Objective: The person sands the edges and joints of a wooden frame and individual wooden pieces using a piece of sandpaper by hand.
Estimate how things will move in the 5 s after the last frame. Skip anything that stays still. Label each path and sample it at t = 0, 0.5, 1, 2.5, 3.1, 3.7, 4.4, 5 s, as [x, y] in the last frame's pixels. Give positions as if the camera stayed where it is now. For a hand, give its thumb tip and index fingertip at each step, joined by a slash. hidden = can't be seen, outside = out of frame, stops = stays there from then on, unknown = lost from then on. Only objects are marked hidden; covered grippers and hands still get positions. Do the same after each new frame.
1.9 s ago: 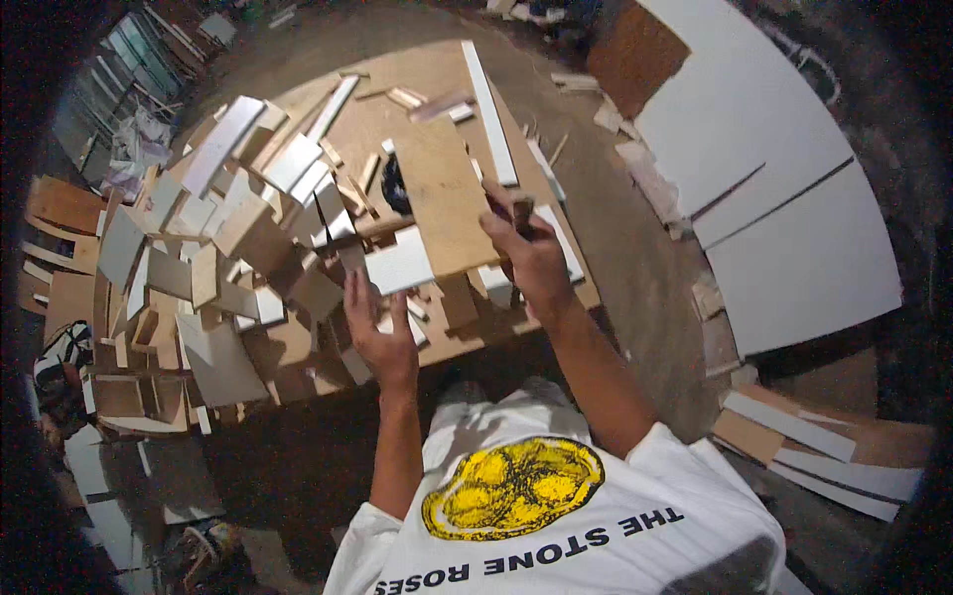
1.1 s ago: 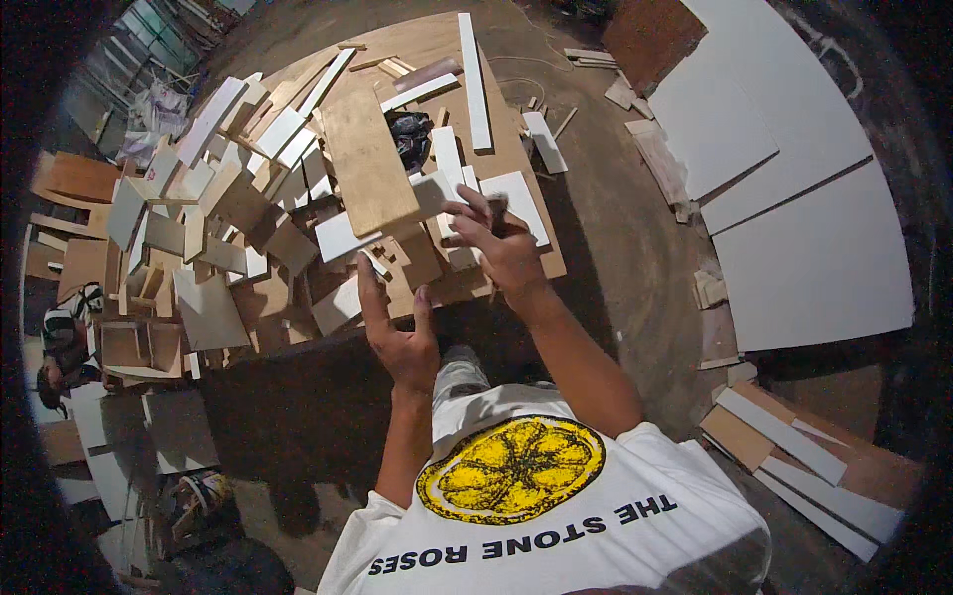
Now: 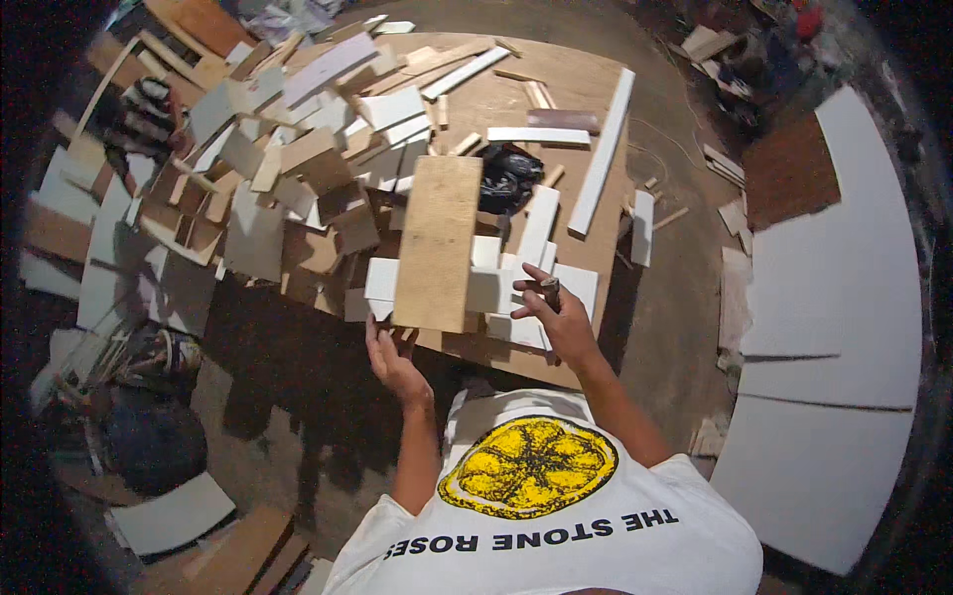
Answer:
wooden frame with white crosspiece: [439, 260] [440, 251] [437, 241] [476, 48] stops
folded sandpaper: [551, 292] [533, 294] [533, 296] [530, 49] [547, 92] [552, 189] [552, 337] [560, 344]
small white-faced wooden block: [556, 332] [556, 332] [556, 332] [556, 332] [556, 332] [553, 329] [533, 317] [489, 310]
left hand: [387, 330]/[380, 314] [375, 291]/[359, 270] [359, 286]/[346, 272] [428, 59]/[423, 54] [441, 131]/[439, 117] [520, 319]/[521, 299] [512, 336]/[505, 314] [472, 312]/[473, 284]
right hand: [526, 295]/[525, 274] [495, 295]/[505, 269] [492, 291]/[499, 260] [510, 50]/[512, 47] [528, 84]/[532, 92] [562, 320]/[577, 309] [527, 342]/[560, 299] [511, 326]/[530, 302]

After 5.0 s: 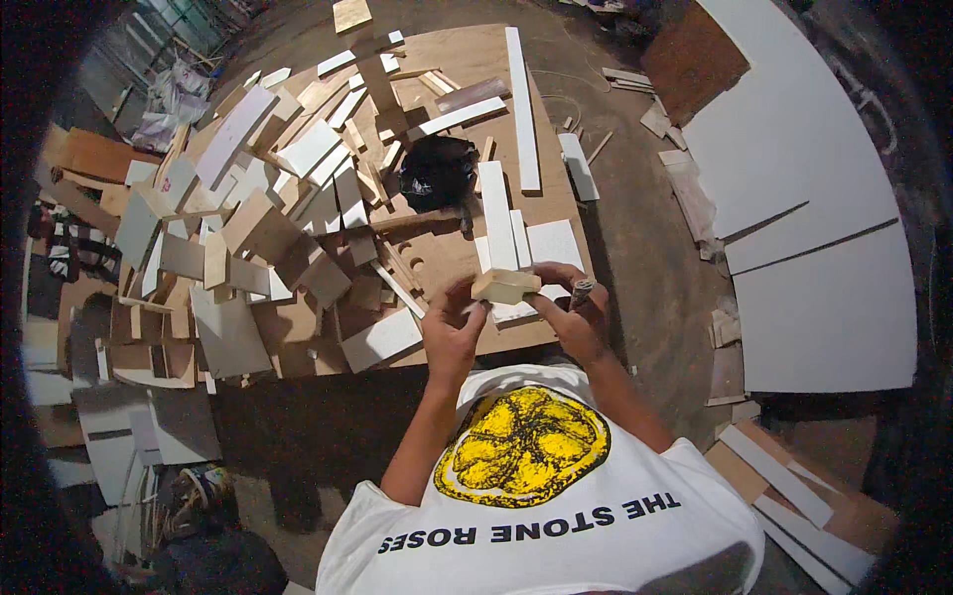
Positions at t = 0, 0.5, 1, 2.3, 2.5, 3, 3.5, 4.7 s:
folded sandpaper: [581, 292] [519, 302] [441, 285] [427, 284] [419, 286] [479, 249] [503, 254] [557, 208]
small white-faced wooden block: [505, 287] [420, 288] [363, 276] [351, 277] [366, 269] [423, 257] [494, 226] [571, 196]
left hand: [484, 300]/[472, 273] [439, 314]/[432, 286] [409, 306]/[404, 291] [400, 301]/[395, 284] [407, 296]/[402, 278] [436, 287]/[430, 262] [474, 269]/[474, 241] [524, 241]/[529, 222]
right hand: [529, 295]/[536, 265] [472, 305]/[476, 278] [455, 303]/[441, 276] [443, 310]/[420, 277] [445, 308]/[423, 277] [487, 268]/[479, 239] [522, 276]/[506, 242] [569, 235]/[555, 207]

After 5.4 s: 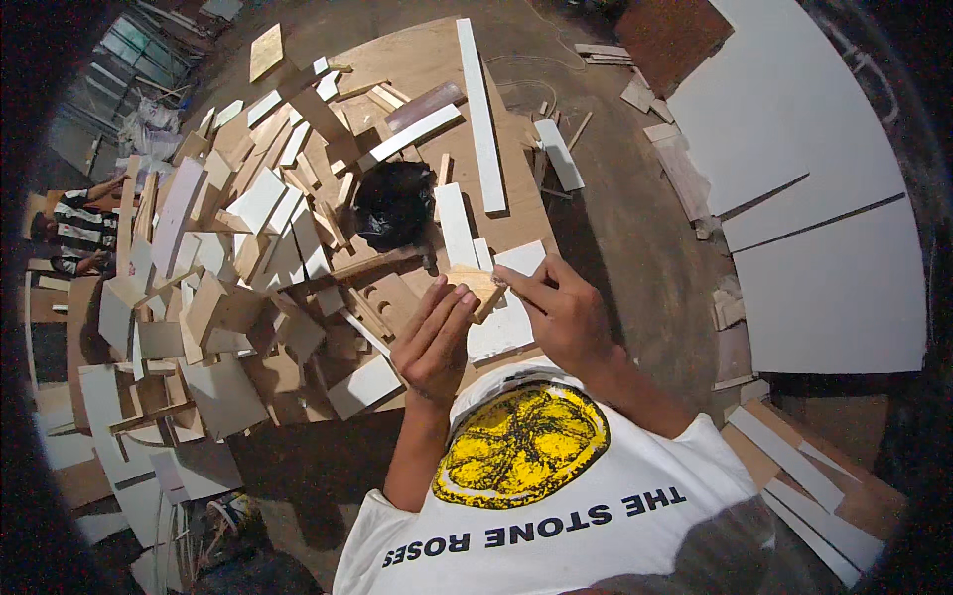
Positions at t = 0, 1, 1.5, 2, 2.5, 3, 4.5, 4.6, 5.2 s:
folded sandpaper: [499, 278] [527, 278] [538, 285] [511, 330] [503, 304] [482, 308] [495, 345] [492, 351] [516, 367]
small white-faced wooden block: [474, 290] [493, 288] [508, 308] [490, 316] [502, 334] [474, 323] [481, 324] [480, 322] [458, 340]
left hand: [469, 307]/[472, 296] [479, 307]/[463, 283] [515, 346]/[493, 282] [513, 353]/[475, 283] [516, 364]/[482, 295] [490, 354]/[447, 287] [501, 356]/[462, 295] [498, 352]/[456, 291] [476, 371]/[429, 312]
right hand: [524, 296]/[504, 271] [518, 292]/[518, 256] [520, 308]/[510, 272] [532, 337]/[509, 323] [520, 307]/[513, 290] [491, 308]/[487, 290] [510, 347]/[504, 333] [510, 355]/[504, 342] [526, 371]/[522, 361]

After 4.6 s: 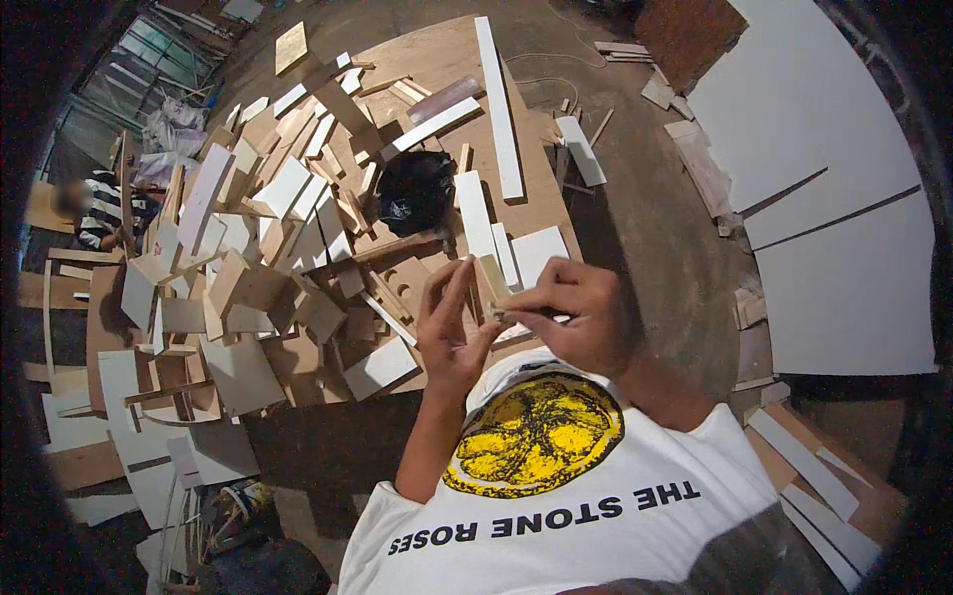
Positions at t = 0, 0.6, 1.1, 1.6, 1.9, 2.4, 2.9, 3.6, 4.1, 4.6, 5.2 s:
folded sandpaper: [499, 312] [521, 327] [515, 339] [519, 353] [497, 354] [434, 423] [404, 417] [437, 404] [539, 356] [564, 314] [538, 273]
small white-faced wooden block: [490, 289] [468, 305] [480, 361] [472, 389] [455, 396] [425, 430] [412, 446] [412, 424] [454, 380] [507, 344] [521, 298]
left hand: [508, 319]/[467, 259] [485, 337]/[441, 277] [486, 378]/[458, 328] [493, 433]/[456, 353] [477, 442]/[442, 352] [445, 473]/[410, 393] [433, 471]/[390, 417] [443, 451]/[373, 391] [419, 401]/[408, 332] [502, 382]/[485, 313] [532, 331]/[514, 269]
right hand: [517, 318]/[511, 303] [532, 332]/[527, 320] [490, 352]/[482, 326] [477, 369]/[470, 348] [499, 363]/[487, 345] [445, 417]/[429, 411] [420, 417]/[405, 407] [430, 418]/[428, 387] [486, 375]/[484, 337] [531, 331]/[522, 301] [552, 277]/[550, 269]

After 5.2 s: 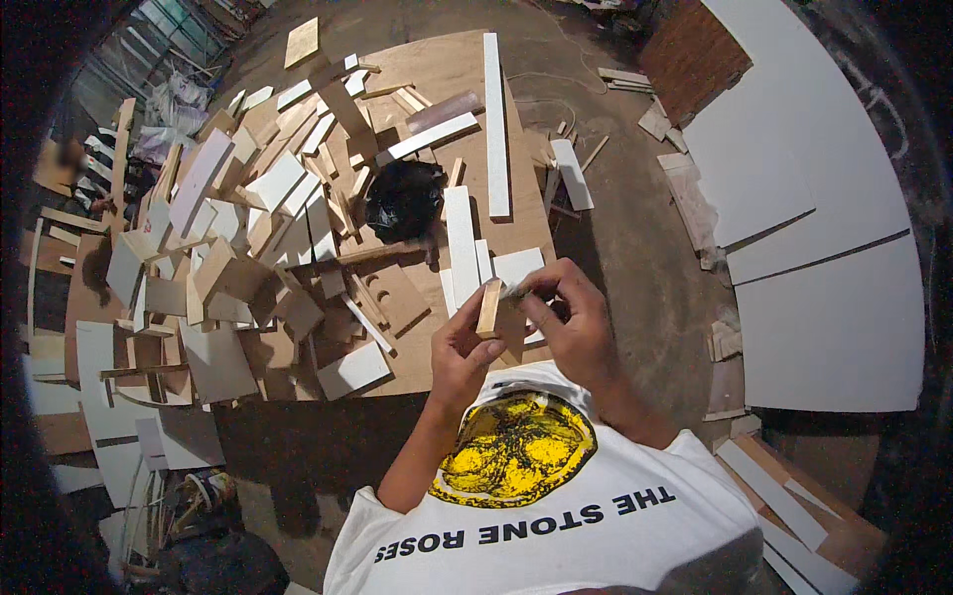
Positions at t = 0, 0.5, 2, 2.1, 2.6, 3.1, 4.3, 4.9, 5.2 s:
folded sandpaper: [514, 292] [499, 274] [540, 279] [548, 292] [536, 304] [530, 331] [356, 342] [326, 367] [315, 361]
small white-faced wooden block: [496, 314] [495, 307] [484, 328] [486, 328] [482, 330] [461, 324] [345, 352] [326, 355] [330, 380]
left hand: [504, 347]/[492, 286] [505, 340]/[484, 279] [499, 358]/[480, 290] [501, 360]/[480, 292] [495, 362]/[474, 294] [482, 356]/[450, 295] [352, 383]/[338, 329] [334, 391]/[321, 325] [345, 416]/[323, 347]
right hand: [527, 296]/[526, 289] [505, 274]/[509, 267] [514, 299]/[521, 276] [513, 310]/[516, 290] [506, 308]/[511, 295] [484, 359]/[479, 303] [365, 349]/[355, 334] [334, 369]/[330, 354] [319, 366]/[317, 354]

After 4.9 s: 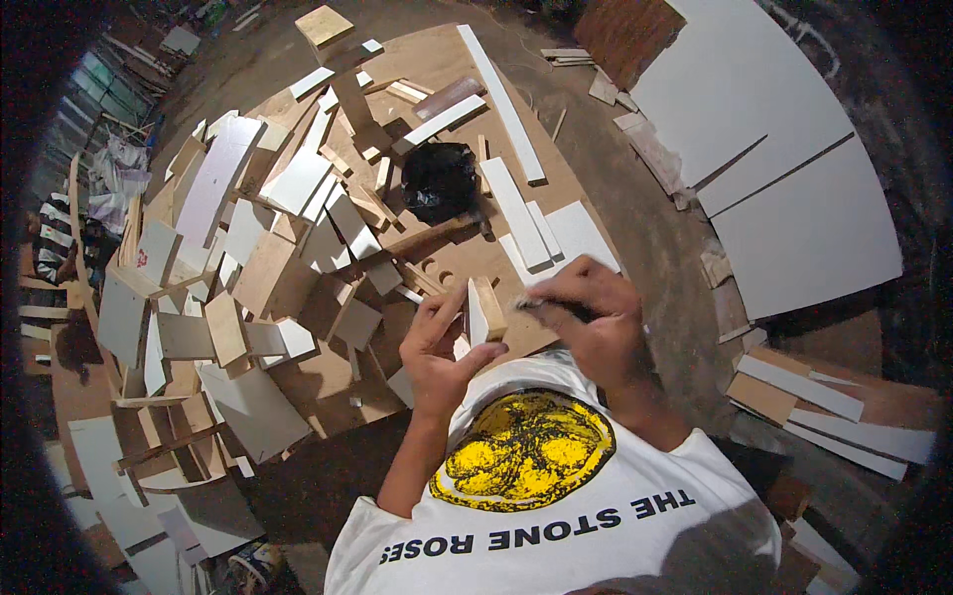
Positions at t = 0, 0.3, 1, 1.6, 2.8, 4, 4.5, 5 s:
folded sandpaper: [529, 305] [505, 307] [496, 314] [504, 325] [492, 383] [488, 373] [519, 359] [563, 295]
small white-faced wooden block: [484, 312] [498, 338] [481, 337] [492, 355] [463, 368] [478, 381] [494, 353] [542, 309]
left hand: [507, 348]/[465, 283] [521, 374]/[485, 302] [505, 370]/[469, 308] [501, 385]/[473, 322] [487, 392]/[449, 336] [500, 401]/[465, 355] [510, 374]/[481, 325] [556, 334]/[536, 279]
right hand: [537, 304]/[536, 284] [510, 312]/[509, 296] [506, 317]/[505, 302] [512, 322]/[511, 310] [501, 383]/[499, 368] [489, 370]/[492, 355] [520, 358]/[518, 346] [570, 299]/[566, 285]

